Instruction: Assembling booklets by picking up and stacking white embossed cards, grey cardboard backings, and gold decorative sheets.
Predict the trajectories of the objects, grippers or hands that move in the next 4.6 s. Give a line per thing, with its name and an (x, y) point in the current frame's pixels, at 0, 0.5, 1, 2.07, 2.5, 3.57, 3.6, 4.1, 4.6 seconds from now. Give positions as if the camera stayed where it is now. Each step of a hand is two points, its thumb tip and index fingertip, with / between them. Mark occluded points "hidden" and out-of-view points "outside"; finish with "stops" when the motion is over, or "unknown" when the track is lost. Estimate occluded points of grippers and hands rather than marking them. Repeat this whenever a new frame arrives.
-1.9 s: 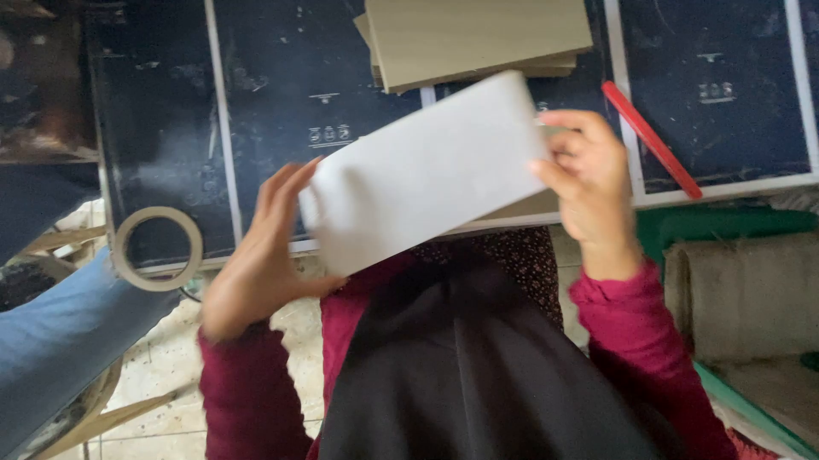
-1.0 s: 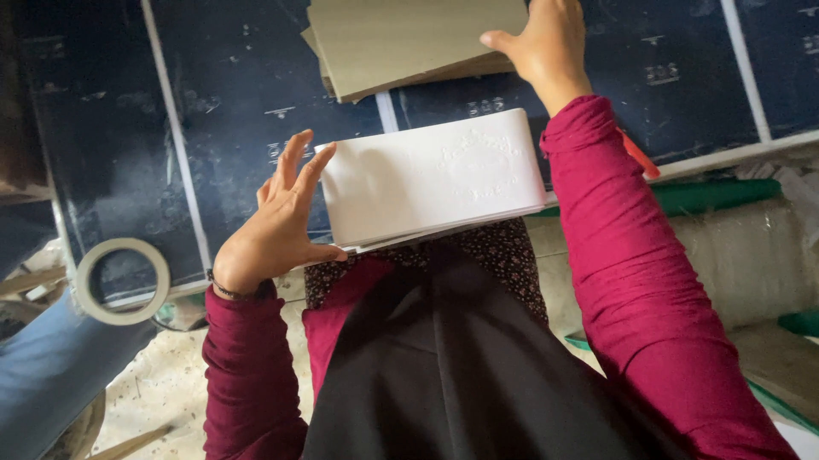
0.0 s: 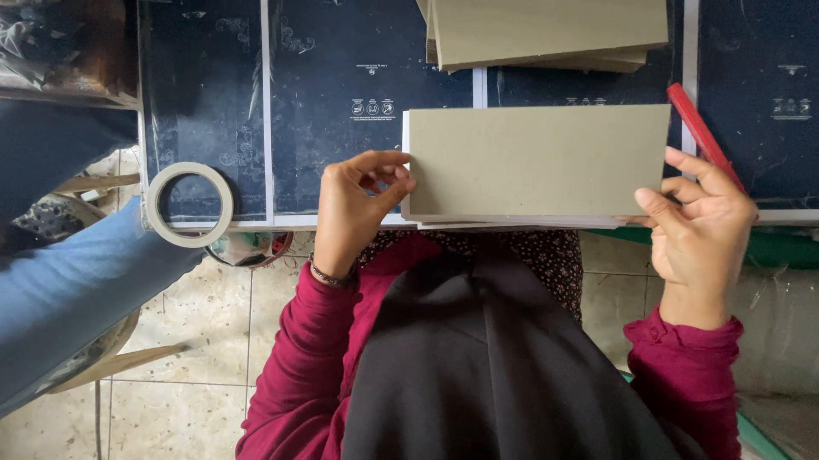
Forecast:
grey cardboard backing: (537, 161) (526, 164) (519, 165) (518, 168) (515, 168) (509, 169) stops
gold and white embossed card: hidden hidden hidden outside outside outside outside (314, 66) outside
left hand: (414, 179)/(411, 163) (412, 182)/(406, 161) (409, 188)/(404, 162) (408, 187)/(404, 168) (406, 194)/(402, 164) (255, 21)/(248, 25) (251, 15)/(241, 23) (275, 148)/(273, 138) outside
right hand: (636, 192)/(665, 152) (624, 192)/(644, 158) (618, 188)/(637, 161) (619, 192)/(626, 163) (605, 202)/(622, 162) (627, 191)/(644, 168) (621, 190)/(637, 166) (354, 196)/(337, 187) (339, 196)/(341, 201)

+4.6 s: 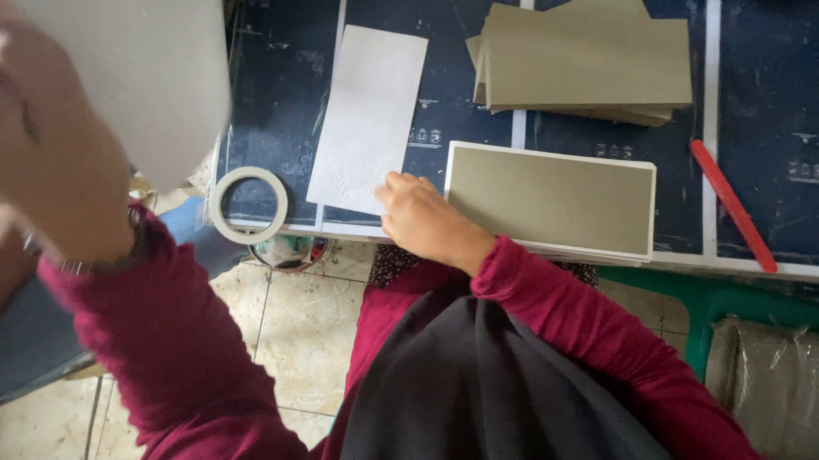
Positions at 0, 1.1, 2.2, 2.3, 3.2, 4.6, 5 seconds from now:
gold and white embossed card: (147, 83) (548, 198) (546, 199) (546, 199) hidden hidden hidden
grey cardboard backing: (589, 60) (589, 60) (576, 66) (584, 69) (558, 195) (539, 201) (541, 201)
left hand: (6, 79)/outside (447, 156)/(444, 138) (351, 160)/(353, 151) (377, 165)/(381, 155) (448, 209)/(447, 183) stops
right hand: (388, 213)/(389, 217) (642, 230)/(666, 196) (632, 94)/(713, 65) (657, 80)/(707, 77) (646, 226)/(674, 195) (634, 227)/(650, 199) (636, 229)/(639, 201)

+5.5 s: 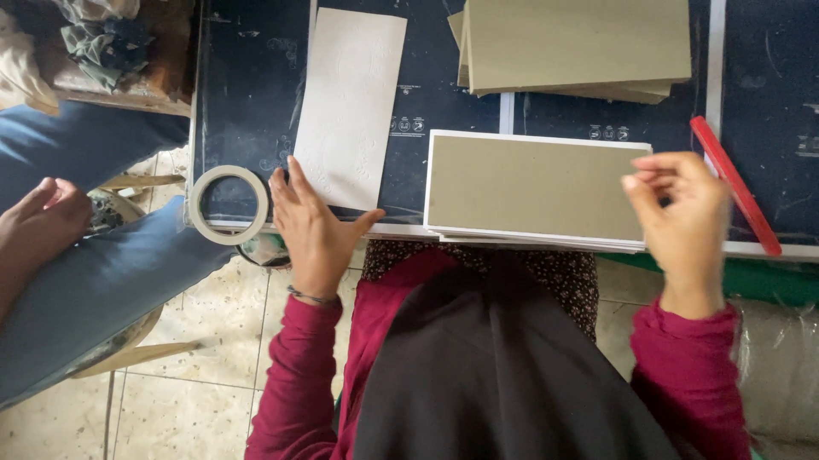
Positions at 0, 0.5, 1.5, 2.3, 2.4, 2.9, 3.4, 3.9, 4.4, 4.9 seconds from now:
white embossed card: (351, 110) (375, 130) (543, 192) (541, 186) (541, 186) (541, 186) hidden hidden hidden hidden
grey cardboard backing: (578, 38) (578, 38) (578, 38) (572, 34) (577, 33) (615, 90) (551, 181) (548, 184) (535, 186) (529, 190)
left hand: (382, 213)/(288, 160) (348, 252)/(294, 179) (433, 247)/(473, 147) (428, 238)/(468, 141) (429, 239)/(471, 143) (427, 156)/(428, 128) (439, 199)/(432, 182) (441, 203)/(432, 184) (437, 209)/(428, 181) (443, 210)/(432, 181)
right hand: (629, 178)/(638, 165) (481, 168)/(444, 165) (634, 211)/(663, 173) (633, 63)/(701, 51) (637, 61)/(715, 39) (739, 146)/(790, 105) (655, 211)/(676, 178) (649, 213)/(668, 181) (638, 213)/(657, 187) (630, 218)/(651, 184)

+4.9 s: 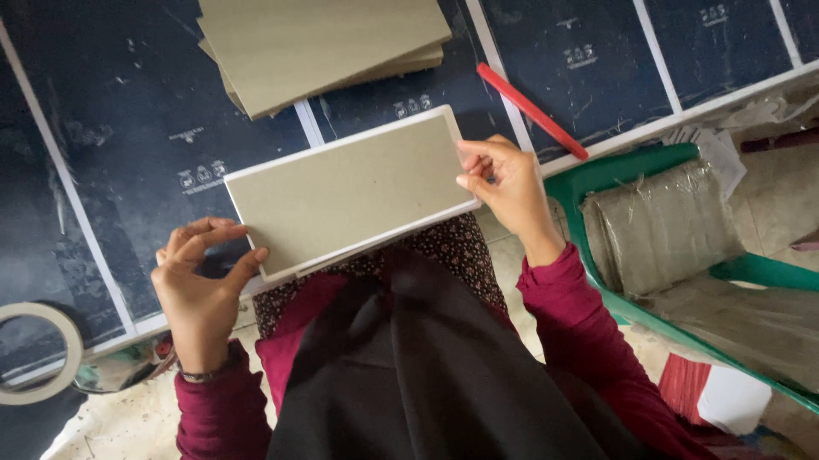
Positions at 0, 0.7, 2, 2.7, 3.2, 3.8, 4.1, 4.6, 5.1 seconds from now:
grey cardboard backing: (351, 194) (355, 191) (347, 192) (358, 190) (370, 191) (403, 206) (378, 198) (382, 200) (391, 207)
stack of cards and backings: hidden hidden (358, 192) (362, 190) (370, 189) (391, 178) (372, 170) (378, 173) (384, 179)
red folding stick: (532, 111) (532, 111) (388, 161) (502, 118) (525, 104) stops
left hand: (274, 250)/(245, 226) (263, 254)/(258, 227) (267, 242)/(236, 208) (285, 239)/(240, 200) (300, 203)/(274, 186) (314, 230)/(236, 149) (307, 226)/(233, 139) (316, 201)/(220, 127) (310, 215)/(272, 167)
right hand: (456, 180)/(458, 144) (461, 178)/(450, 148) (411, 161)/(404, 125) (507, 107)/(508, 83) (452, 139)/(466, 153) (483, 160)/(503, 119) (467, 183)/(493, 104) (437, 183)/(475, 109) (451, 191)/(472, 137)

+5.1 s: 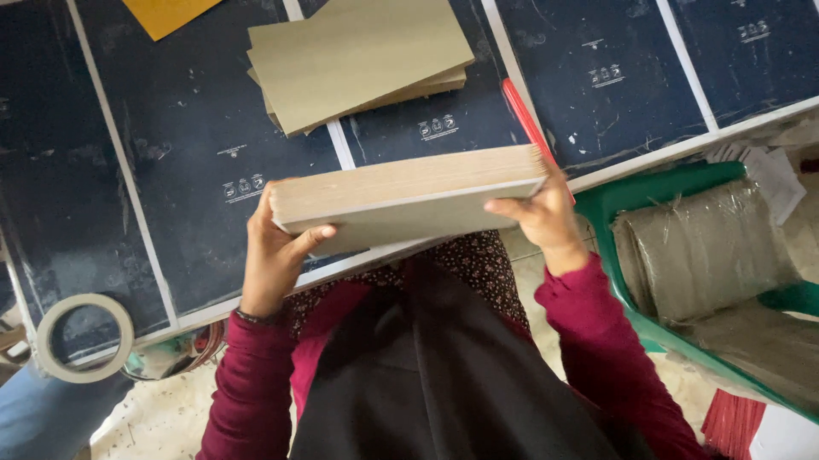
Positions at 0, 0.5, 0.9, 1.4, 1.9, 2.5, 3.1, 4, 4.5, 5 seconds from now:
stack of cards and backings: (409, 195) (713, 28) (642, 67) (632, 72) stops
red folding stick: (532, 130) (532, 130) (532, 130) (571, 128) (542, 135) (559, 137) stops
gold and white embossed card: hidden hidden (194, 176) (194, 176) (179, 178) (192, 175) (118, 175) (113, 144) (89, 252) (395, 218)
left hand: (336, 228)/(305, 183) (321, 221)/(328, 205) (300, 230)/(319, 224) (233, 232)/(229, 218) (207, 271)/(141, 192) (170, 257)/(135, 226) (45, 258)/(29, 253) (20, 214)/(27, 201) outside (301, 210)/(299, 197)
right hand: (471, 208)/(493, 157) (693, 35)/outside (658, 140)/(656, 104) (536, 184)/(556, 149) (547, 166)/(555, 135) (455, 171)/(452, 159) (261, 235)/(243, 229) (186, 226)/(156, 219) (249, 189)/(234, 148) (469, 185)/(474, 147)

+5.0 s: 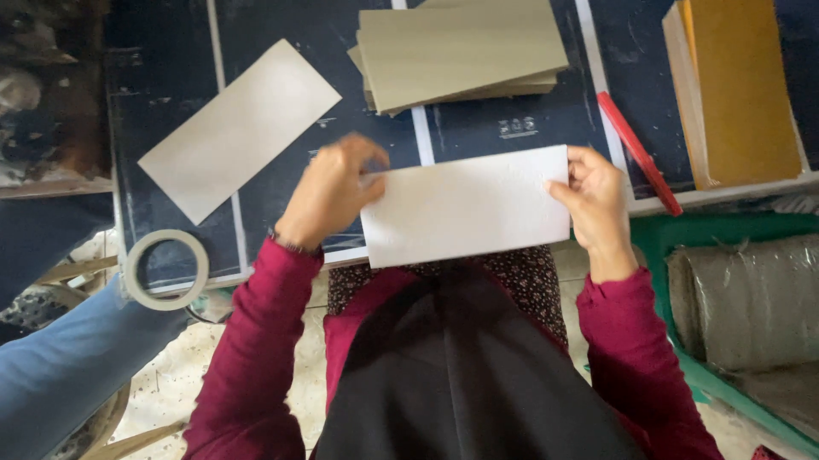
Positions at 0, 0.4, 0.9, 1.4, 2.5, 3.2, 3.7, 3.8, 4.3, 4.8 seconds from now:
gold and white embossed card: (466, 206) (474, 191) (474, 210) (474, 210) hidden hidden hidden hidden hidden hidden
grey cardboard backing: (463, 51) (462, 58) (422, 58) (552, 156) (488, 196) (461, 203) (460, 206) (459, 208) (466, 209) (481, 201)
left hand: (384, 181)/(384, 169) (387, 116)/(371, 78) (367, 76)/(369, 81) (426, 266)/(389, 211) (394, 238)/(387, 223) (388, 247)/(383, 229) (391, 246)/(384, 229) (390, 246)/(385, 231) (388, 249)/(393, 231) (245, 206)/(179, 125)
right hand: (541, 186)/(553, 149) (554, 173)/(569, 141) (573, 142)/(575, 131) (632, 168)/(664, 151) (560, 186)/(576, 153) (560, 189)/(563, 157) (559, 196)/(562, 165) (560, 197)/(561, 165) (565, 201)/(556, 173) (579, 174)/(592, 157)

